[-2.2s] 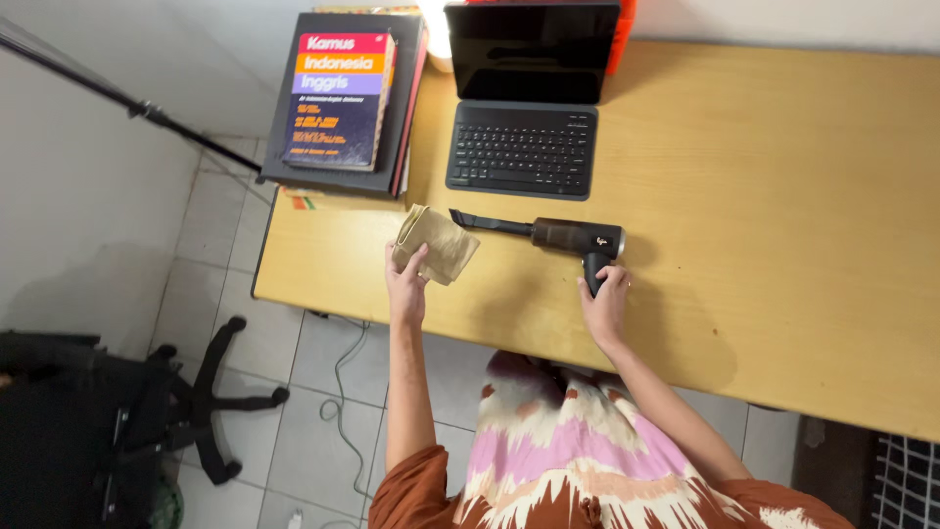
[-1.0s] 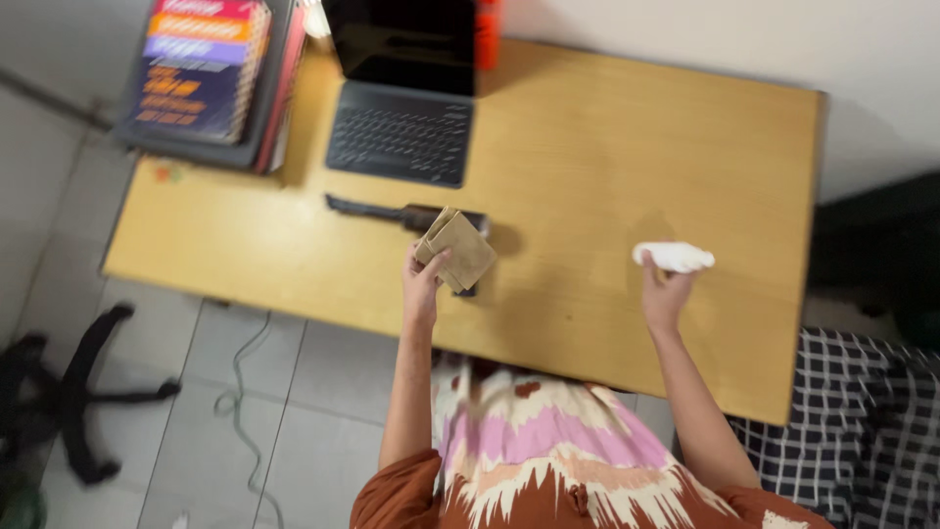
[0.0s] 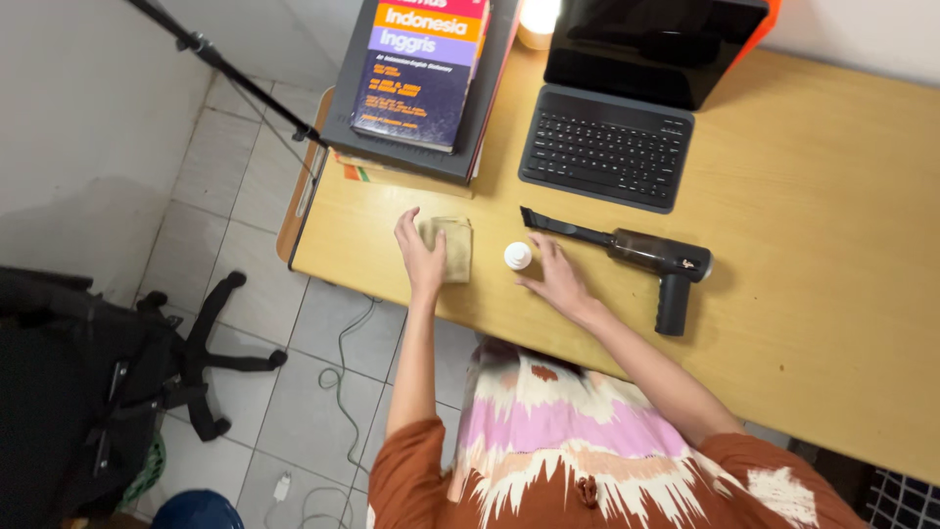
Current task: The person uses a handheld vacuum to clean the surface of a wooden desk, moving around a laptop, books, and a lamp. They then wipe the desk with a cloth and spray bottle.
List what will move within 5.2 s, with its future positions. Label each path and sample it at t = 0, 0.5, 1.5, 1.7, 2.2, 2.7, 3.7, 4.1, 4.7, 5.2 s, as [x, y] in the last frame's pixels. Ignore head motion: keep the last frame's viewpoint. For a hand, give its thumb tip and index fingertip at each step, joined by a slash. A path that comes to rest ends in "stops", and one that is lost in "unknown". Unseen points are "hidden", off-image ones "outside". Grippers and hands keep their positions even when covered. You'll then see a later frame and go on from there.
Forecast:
black handheld vacuum: [643, 250] [635, 260] [927, 289] [876, 237] [839, 151] [848, 163] [852, 340] [804, 347] [851, 315] [928, 248]
left hand: [441, 230]/[415, 206] [549, 239]/[543, 221] [652, 222]/[639, 195] [649, 219]/[639, 192] [665, 213]/[650, 180] [697, 265]/[696, 224] [678, 307]/[675, 268] [628, 299]/[629, 268] [650, 306]/[660, 274] [715, 272]/[713, 233]
right hand: [517, 280]/[532, 236] [644, 301]/[672, 299] [883, 340]/[886, 345] [871, 291]/[884, 295] [844, 200]/[851, 205] [842, 217]/[851, 215] [884, 380]/[896, 381] [798, 395]/[810, 388] [817, 348]/[825, 356] [914, 293]/[928, 301]

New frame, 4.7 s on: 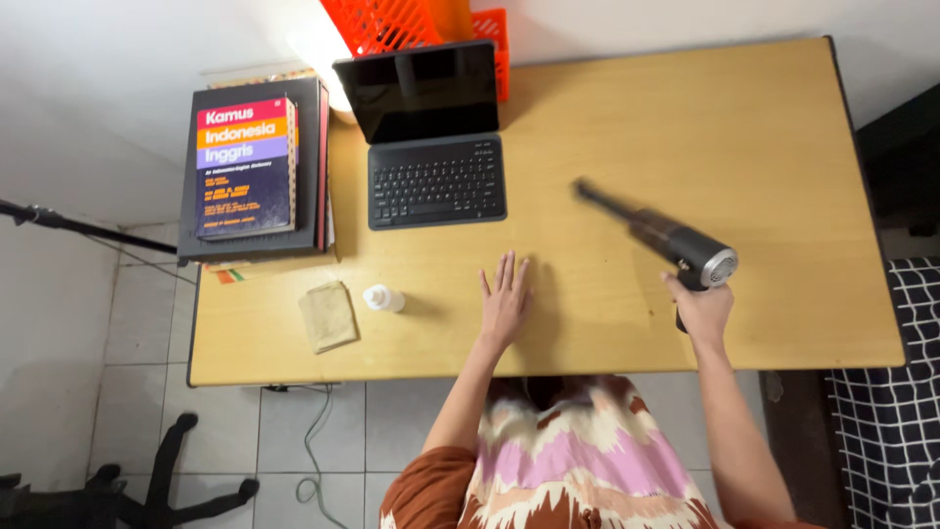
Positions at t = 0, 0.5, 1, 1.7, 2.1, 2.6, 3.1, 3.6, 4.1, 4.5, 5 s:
black handheld vacuum: [665, 237] [710, 164] [667, 78] [585, 109] [713, 115] [827, 131] [790, 108] [721, 102] [643, 184] [600, 239] [590, 219]
left hand: [529, 291]/[523, 260] [574, 241]/[558, 208] [595, 224]/[563, 194] [593, 229]/[561, 199] [590, 228]/[561, 199] [589, 233]/[561, 203] [582, 233]/[554, 203] [592, 262]/[563, 236] [551, 310]/[528, 299] [518, 316]/[483, 311] [495, 326]/[466, 320]
right hand: [663, 275]/[676, 278] [729, 199]/[745, 201] [675, 119]/[691, 119] [621, 126]/[630, 117] [723, 158]/[730, 168] [802, 173]/[811, 183] [788, 152]/[805, 155] [743, 130]/[754, 130] [693, 204]/[698, 197] [652, 241]/[657, 228] [635, 242]/[642, 236]

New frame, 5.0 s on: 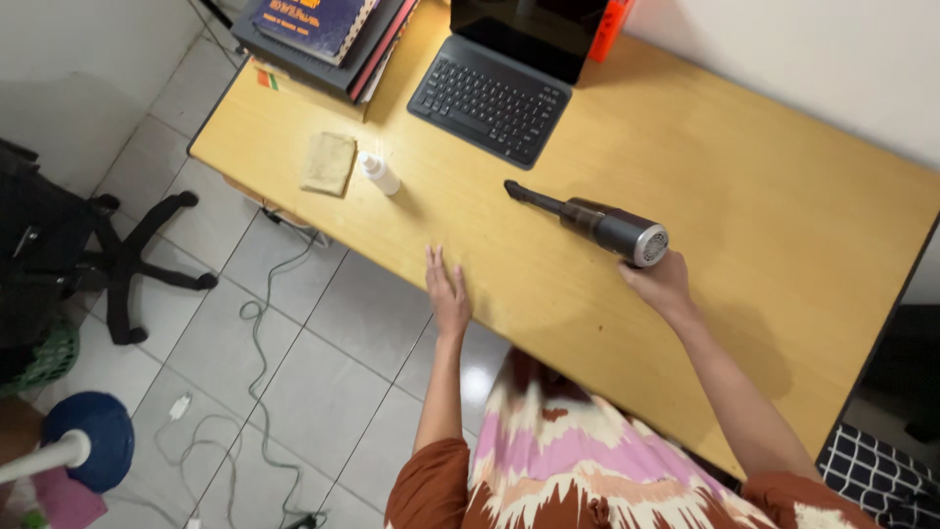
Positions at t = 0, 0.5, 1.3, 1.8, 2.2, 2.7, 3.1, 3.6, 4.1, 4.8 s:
black handheld vacuum: [596, 223] [625, 284] [692, 253] [699, 286] [733, 356] [795, 333] [848, 327] [881, 406] outside [766, 202]
left hand: [457, 266]/[437, 247] [459, 264]/[434, 242] [479, 263]/[454, 237] [511, 275]/[488, 249] [560, 294]/[538, 266] [569, 307]/[549, 279] [570, 308]/[550, 280] [598, 307]/[570, 283] [669, 320]/[664, 289] [520, 257]/[506, 231]
right hand: [623, 266]/[633, 266] [663, 317]/[678, 301] [704, 296]/[714, 294] [733, 326]/[741, 315] [792, 387]/[777, 340] [833, 380]/[840, 366] [886, 373]/[894, 353] outside outside [755, 241]/[763, 240]

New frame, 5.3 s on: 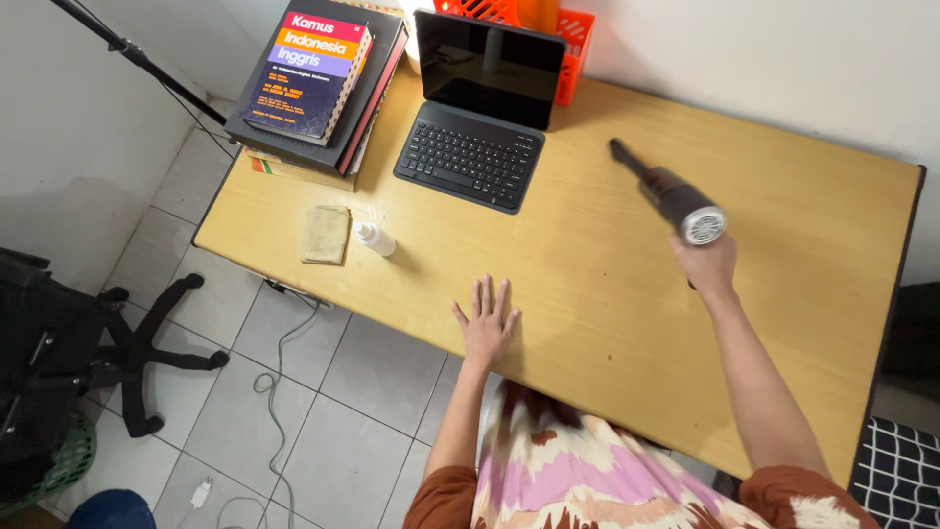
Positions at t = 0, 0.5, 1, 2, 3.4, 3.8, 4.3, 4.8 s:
black handheld vacuum: [670, 194] [639, 153] [632, 111] [774, 230] [559, 332] [604, 193] [699, 154] [615, 127]
left hand: [516, 311]/[504, 280] [554, 279]/[536, 235] [565, 277]/[542, 217] [557, 289]/[535, 233] [458, 299]/[458, 260] [472, 286]/[476, 245] [525, 267]/[535, 225] [530, 255]/[538, 216]
right hand: [671, 239]/[684, 238] [651, 187]/[664, 185] [635, 143]/[645, 148] [775, 271]/[782, 275] [580, 368]/[600, 359] [598, 232]/[608, 241] [684, 190]/[693, 201] [610, 164]/[614, 173]

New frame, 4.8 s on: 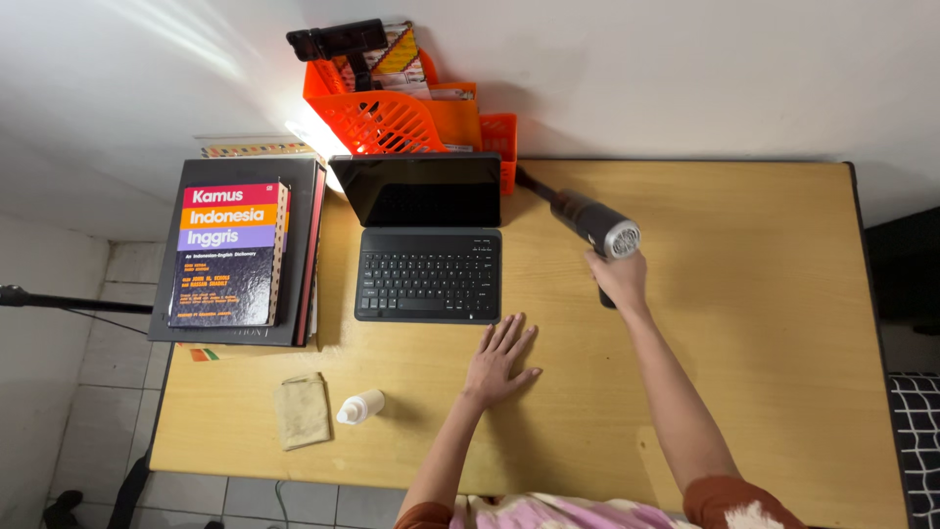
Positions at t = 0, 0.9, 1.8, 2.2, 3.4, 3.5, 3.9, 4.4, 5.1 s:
black handheld vacuum: [582, 216] [677, 341] [508, 447] [542, 438] outside outside outside [564, 463] [686, 368]
small white spray bottle: [361, 407] [361, 407] [361, 407] [327, 421] [332, 409] [341, 413] [369, 425] [420, 420] [553, 368]
left hand: [538, 371]/[532, 324] [518, 390]/[518, 353] [371, 450]/[327, 422] [348, 422]/[332, 402] [360, 408]/[348, 386] [367, 410]/[355, 389] [394, 421]/[384, 397] [444, 410]/[433, 388] [564, 367]/[552, 343]
right hand: [589, 255]/[595, 261] [684, 388]/[691, 389] [508, 501]/[529, 497] [530, 489]/[546, 492] outside outside outside [573, 517]/[596, 504] [703, 415]/[710, 411]

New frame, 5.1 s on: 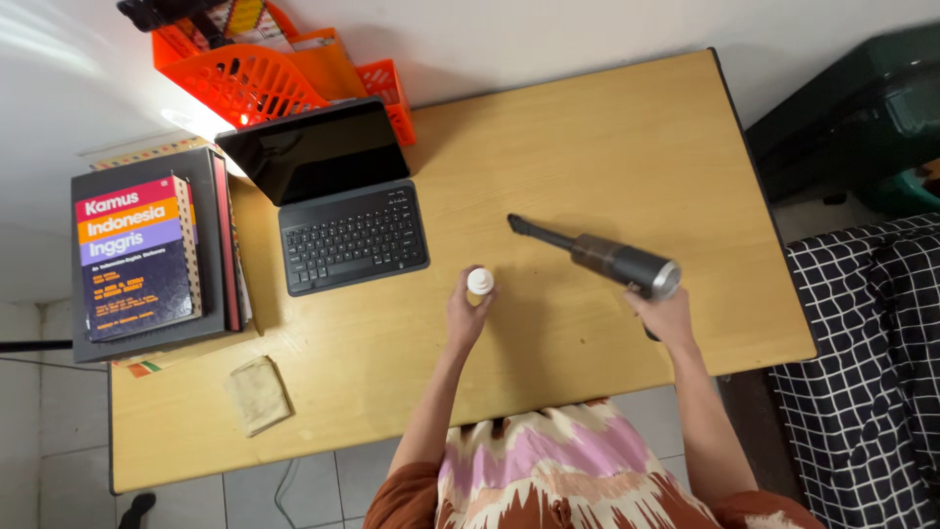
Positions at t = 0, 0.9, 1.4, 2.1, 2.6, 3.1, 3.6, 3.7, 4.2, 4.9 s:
black handheld vacuum: [605, 259] [547, 174] [497, 256] [603, 401] [711, 339] [574, 190] [502, 279] [506, 313] [381, 373] [326, 292]
folded beige cloth: [260, 395] [260, 395] [277, 386] [361, 360] [511, 330] stops
small white spray bottle: [479, 284] [552, 275] stops
left hand: [496, 287]/[480, 269] [392, 344]/[370, 327] [264, 388]/[234, 384] [349, 353]/[346, 340] [510, 323]/[490, 296] [442, 346]/[414, 326] [366, 357]/[352, 337] [357, 359]/[343, 337] [319, 371]/[307, 346] [285, 377]/[260, 357]
right hand: [629, 294]/[635, 290] [567, 210]/[579, 214] [510, 297]/[532, 297] [628, 454]/[637, 454] [716, 384]/[726, 393] [599, 222]/[610, 227] [518, 323]/[544, 315] [520, 357]/[547, 355] [409, 419]/[422, 399] [355, 323]/[371, 309]

